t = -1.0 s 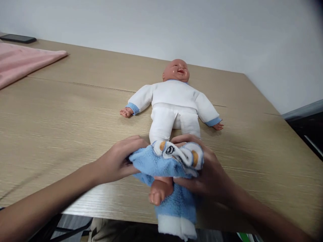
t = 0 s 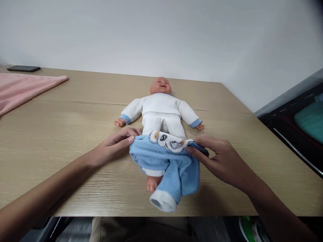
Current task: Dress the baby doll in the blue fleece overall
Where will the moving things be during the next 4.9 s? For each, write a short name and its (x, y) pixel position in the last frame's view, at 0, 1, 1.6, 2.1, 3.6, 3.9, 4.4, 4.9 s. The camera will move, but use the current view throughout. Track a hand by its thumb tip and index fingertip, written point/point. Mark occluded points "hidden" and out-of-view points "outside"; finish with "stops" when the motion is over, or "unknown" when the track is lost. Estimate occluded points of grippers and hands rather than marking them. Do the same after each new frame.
blue fleece overall: (167, 161) (180, 165) (177, 152) (175, 161) (170, 169) (168, 164) (172, 158) (172, 157)
left hand: (135, 136)/(137, 142) (169, 177)/(173, 166) (177, 168)/(174, 165) (183, 143)/(180, 150) (176, 165)/(180, 146) (173, 164)/(183, 145) (186, 166)/(181, 147) (149, 165)/(146, 163)
right hand: (186, 149)/(191, 156) (193, 173)/(185, 165) (188, 179)/(175, 157) (192, 158)/(186, 146) (184, 178)/(186, 161) (187, 167)/(193, 157) (198, 164)/(190, 147) (193, 133)/(191, 135)

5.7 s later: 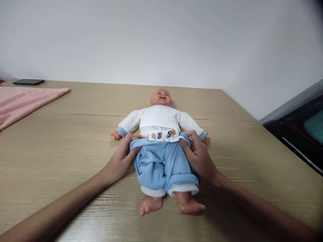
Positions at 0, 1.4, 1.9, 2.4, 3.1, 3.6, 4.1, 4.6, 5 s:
blue fleece overall: (164, 160) (160, 144) (160, 147) (159, 153) (160, 149) (159, 149) (159, 148) (155, 145) (146, 139)
left hand: (140, 142)/(139, 145) (140, 140)/(146, 131) (137, 135)/(141, 131) unknown
right hand: (179, 138)/(179, 139) (183, 136)/(177, 131) unknown

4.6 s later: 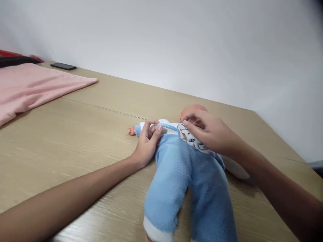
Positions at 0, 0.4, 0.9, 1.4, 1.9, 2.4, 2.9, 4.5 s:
blue fleece overall: (190, 171) (184, 166) (186, 170) (186, 171) (191, 173) (194, 178) (194, 178) (187, 183)
left hand: (164, 124)/(160, 127) (163, 129)/(163, 130) (166, 133)/(166, 132) (163, 118)/(160, 122) (172, 120)/(166, 124) (174, 125)/(170, 126) (169, 140)/(166, 129) unknown
right hand: (185, 123)/(183, 124) (156, 129)/(154, 131) (168, 128)/(163, 125) unknown

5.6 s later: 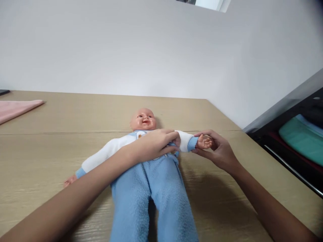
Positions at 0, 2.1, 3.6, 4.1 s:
blue fleece overall: (150, 185) (152, 187) (149, 174) (151, 173)
left hand: (179, 149)/(178, 148) (163, 133)/(167, 132) (122, 155)/(121, 149) (123, 152)/(119, 161)
right hand: (191, 149)/(195, 137) (165, 133)/(164, 130) (173, 148)/(171, 149) (173, 148)/(171, 148)

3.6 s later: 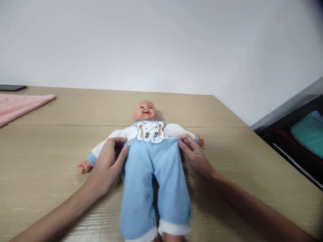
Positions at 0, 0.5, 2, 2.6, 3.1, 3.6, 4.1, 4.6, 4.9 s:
baby doll: (150, 144) (150, 144) (150, 144) (150, 141) (151, 129) (133, 128) (118, 127) stops
blue fleece overall: (153, 165) (154, 163) (154, 162) (154, 162) (153, 159) (116, 156) (109, 157) stops
left hand: (128, 145)/(127, 141) (128, 143)/(125, 152) outside/(138, 214) (180, 131)/(181, 122) (136, 98)/(139, 98) unknown
right hand: (177, 141)/(174, 142) (177, 142)/(174, 142) (188, 144)/(188, 128) (199, 141)/(204, 127) (178, 148)/(176, 145) (143, 143)/(145, 133) (128, 140)/(134, 133) (134, 136)/(140, 137) (140, 142)/(143, 141)

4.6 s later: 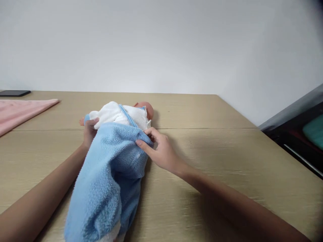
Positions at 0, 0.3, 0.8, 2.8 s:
blue fleece overall: (112, 165) (112, 165) (113, 165) (118, 162)
left hand: (101, 120)/(101, 115) (100, 121)/(103, 112) (100, 121)/(101, 114) (100, 114)/(116, 116)
right hand: (137, 142)/(144, 142) (144, 148)/(147, 146) (141, 142)/(144, 144) (156, 140)/(156, 139)

